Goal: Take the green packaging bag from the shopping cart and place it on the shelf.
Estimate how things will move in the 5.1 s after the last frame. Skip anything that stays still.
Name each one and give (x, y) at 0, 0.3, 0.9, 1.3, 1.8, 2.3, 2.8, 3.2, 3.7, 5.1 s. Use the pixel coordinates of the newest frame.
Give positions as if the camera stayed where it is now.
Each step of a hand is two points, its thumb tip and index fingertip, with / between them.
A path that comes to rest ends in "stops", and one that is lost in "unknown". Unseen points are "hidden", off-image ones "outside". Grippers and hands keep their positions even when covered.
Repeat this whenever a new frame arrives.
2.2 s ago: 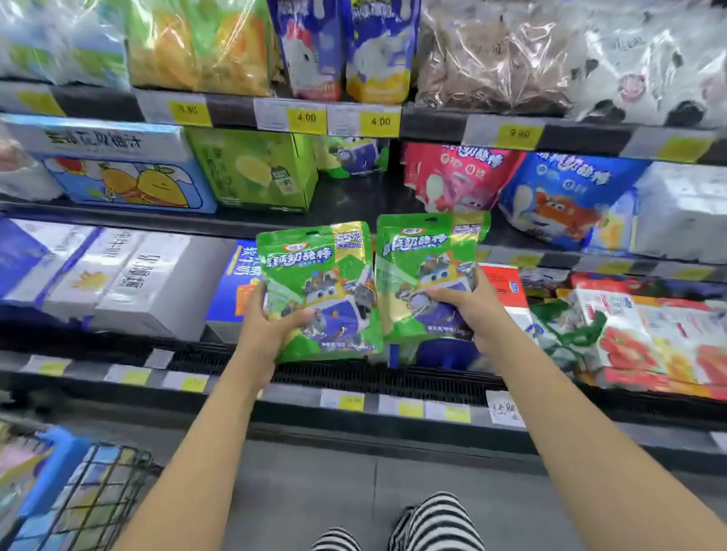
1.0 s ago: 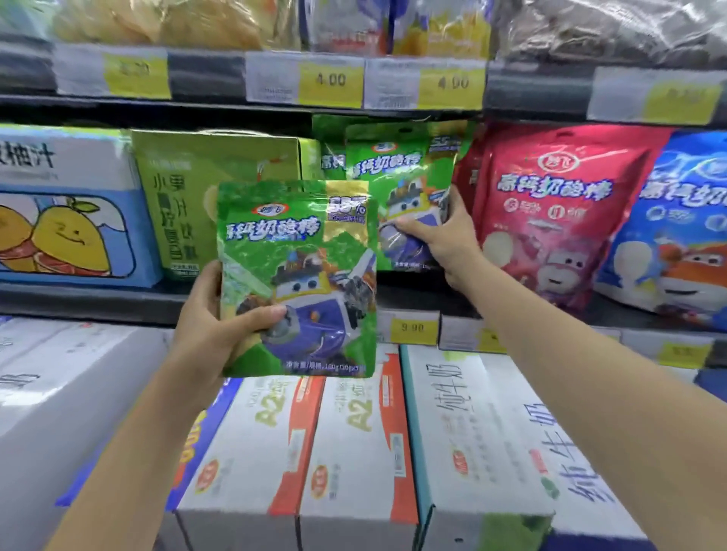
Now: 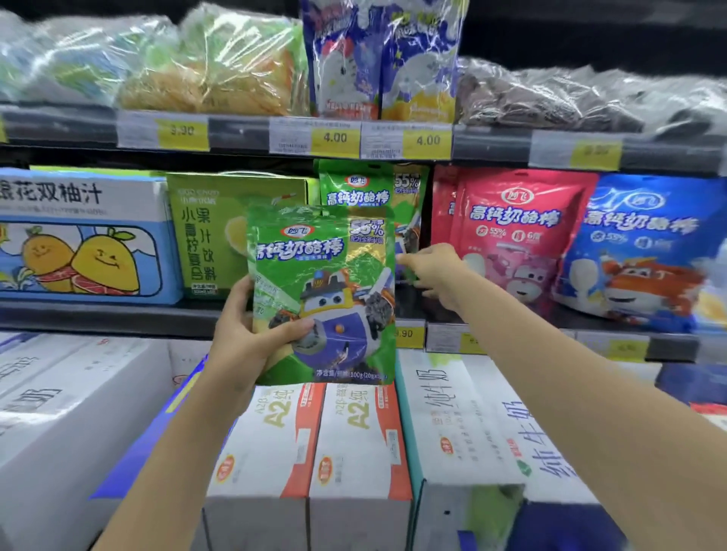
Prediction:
green cheese stick bag with cartoon plane: (324, 295) (383, 259) (404, 239) (392, 234) (382, 231) (377, 233) (384, 235) stops
left hand: (311, 330)/(280, 277) (367, 291)/(334, 262) (402, 291)/(347, 218) (389, 287)/(332, 207) (389, 288)/(324, 211) (383, 284)/(318, 212) (528, 260)/(481, 213) (542, 247)/(457, 211) (510, 274)/(448, 214) (650, 299)/(570, 230)
right hand: (392, 251)/(408, 257) (448, 229)/(394, 277) (406, 280)/(428, 243) (395, 245)/(410, 234) (390, 254)/(390, 246) (389, 246)/(401, 248) (541, 239)/(583, 240) (566, 239)/(552, 245) (553, 234)/(538, 239) (697, 234)/(696, 232)

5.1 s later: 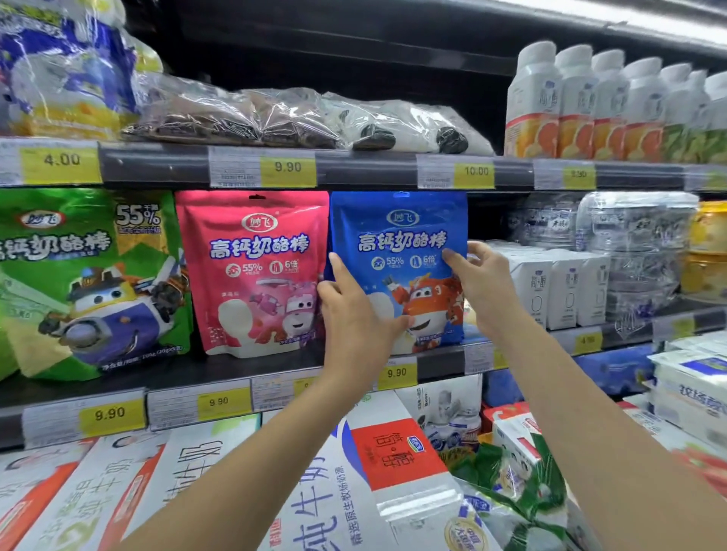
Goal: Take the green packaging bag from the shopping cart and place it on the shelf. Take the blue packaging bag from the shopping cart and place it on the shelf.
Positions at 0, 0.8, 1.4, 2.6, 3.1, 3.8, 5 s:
blue cheese stick bag with cartoon plane: (400, 270) (392, 267) (389, 298) stops
left hand: (413, 316)/(330, 253) (399, 305)/(324, 252) (323, 360)/(265, 301) unknown
right hand: (443, 246)/(444, 244) (430, 252)/(446, 251) (352, 357)/(394, 316) unknown

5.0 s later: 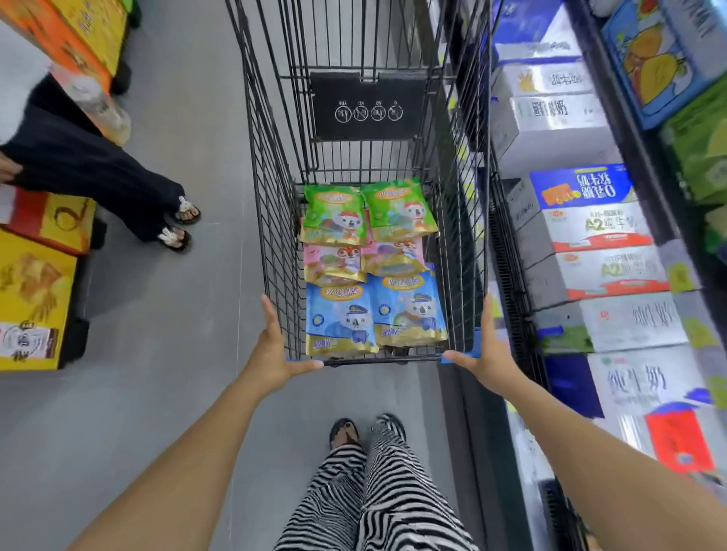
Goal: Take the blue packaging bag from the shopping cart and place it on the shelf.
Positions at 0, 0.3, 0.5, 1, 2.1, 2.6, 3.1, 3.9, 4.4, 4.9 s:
black wire shopping cart: (369, 187) (372, 266) (380, 330) (391, 524) outside outside outside hidden hidden outside
left hand: (322, 362)/(262, 293) (316, 447)/(253, 373) (318, 509)/(250, 433) outside outside outside outside unknown
right hand: (443, 354)/(488, 295) (449, 441)/(497, 375) (459, 504)/(509, 433) outside outside outside outside unknown

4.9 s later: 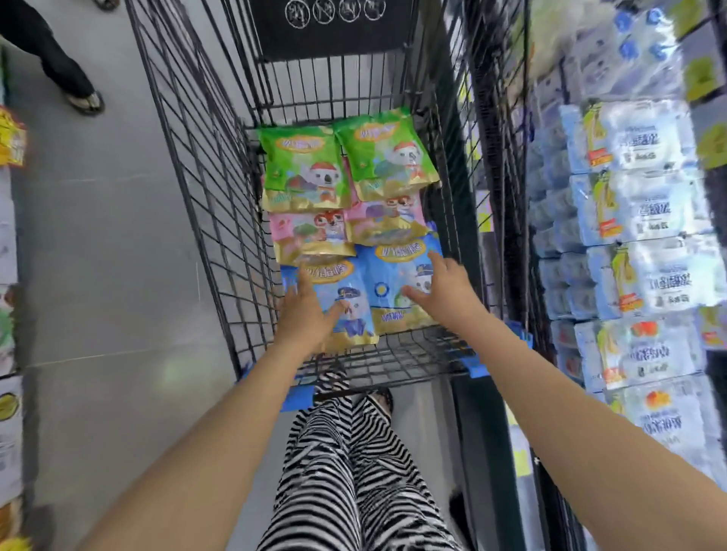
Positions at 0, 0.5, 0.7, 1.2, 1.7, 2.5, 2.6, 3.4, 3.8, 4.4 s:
blue koala snack bag: (403, 284) (399, 288) (399, 285) (445, 281) outside outside outside outside outside outside
blue koala snack bag: (329, 301) (324, 310) (325, 308) (312, 298) (554, 361) outside outside outside outside outside
left hand: (345, 299)/(304, 274) (336, 313)/(314, 311) (328, 314)/(318, 306) (317, 309)/(298, 277) (536, 389)/(543, 326) outside outside outside outside outside
right hand: (404, 287)/(432, 250) (389, 301)/(432, 289) (394, 294)/(407, 289) (440, 297)/(464, 236) outside outside outside outside outside outside

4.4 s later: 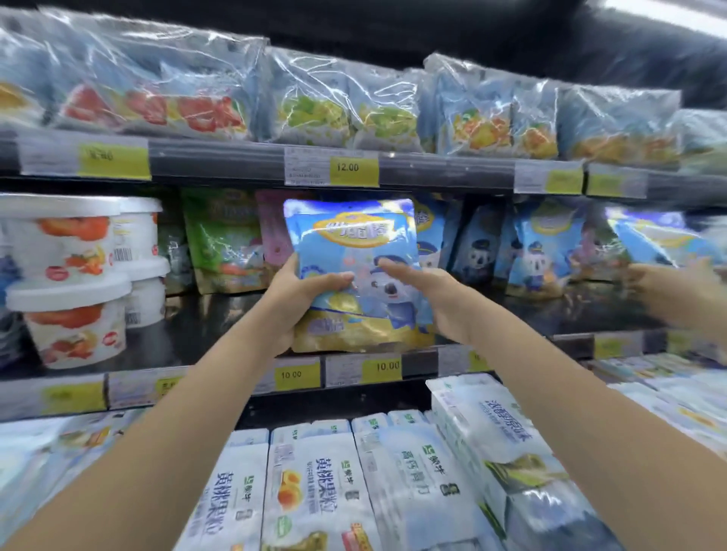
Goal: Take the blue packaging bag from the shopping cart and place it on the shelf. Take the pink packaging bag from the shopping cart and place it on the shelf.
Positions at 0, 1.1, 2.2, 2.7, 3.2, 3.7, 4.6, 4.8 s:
blue koala snack bag: (358, 275) (416, 256) (407, 249) stops
left hand: (356, 281)/(339, 259) (410, 290)/(359, 222) (387, 330)/(343, 279) (258, 310)/(181, 282) unknown
right hand: (371, 267)/(375, 282) (426, 275)/(441, 261) (417, 336)/(438, 307) (293, 349)/(327, 309) unknown

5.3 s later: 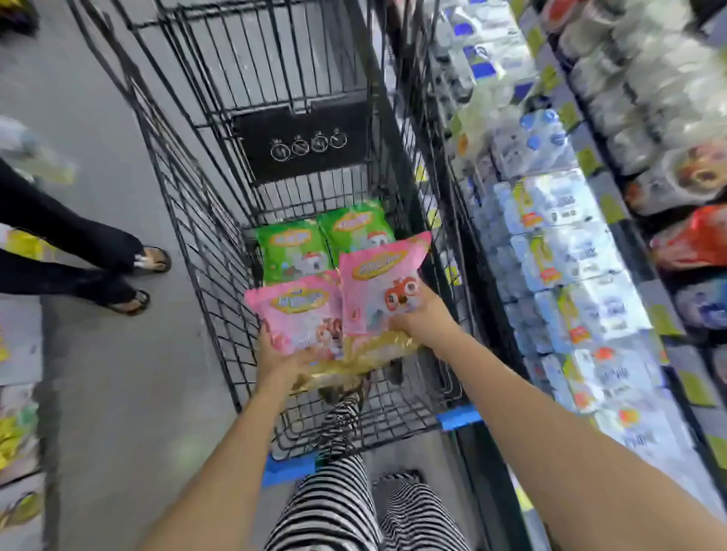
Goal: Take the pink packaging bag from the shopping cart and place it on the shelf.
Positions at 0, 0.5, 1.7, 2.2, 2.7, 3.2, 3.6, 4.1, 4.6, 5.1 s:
pink snack bag with cartoon squirrel: (383, 298) (674, 425) outside outside outside outside outside hidden hidden hidden
pink snack bag with cartoon squirrel: (302, 327) (504, 365) outside outside outside outside outside outside outside outside
left hand: (326, 356)/(285, 323) (527, 457)/(435, 330) outside outside outside outside outside outside outside outside
right hand: (380, 318)/(387, 295) (667, 490)/(681, 442) outside outside outside outside outside outside outside outside

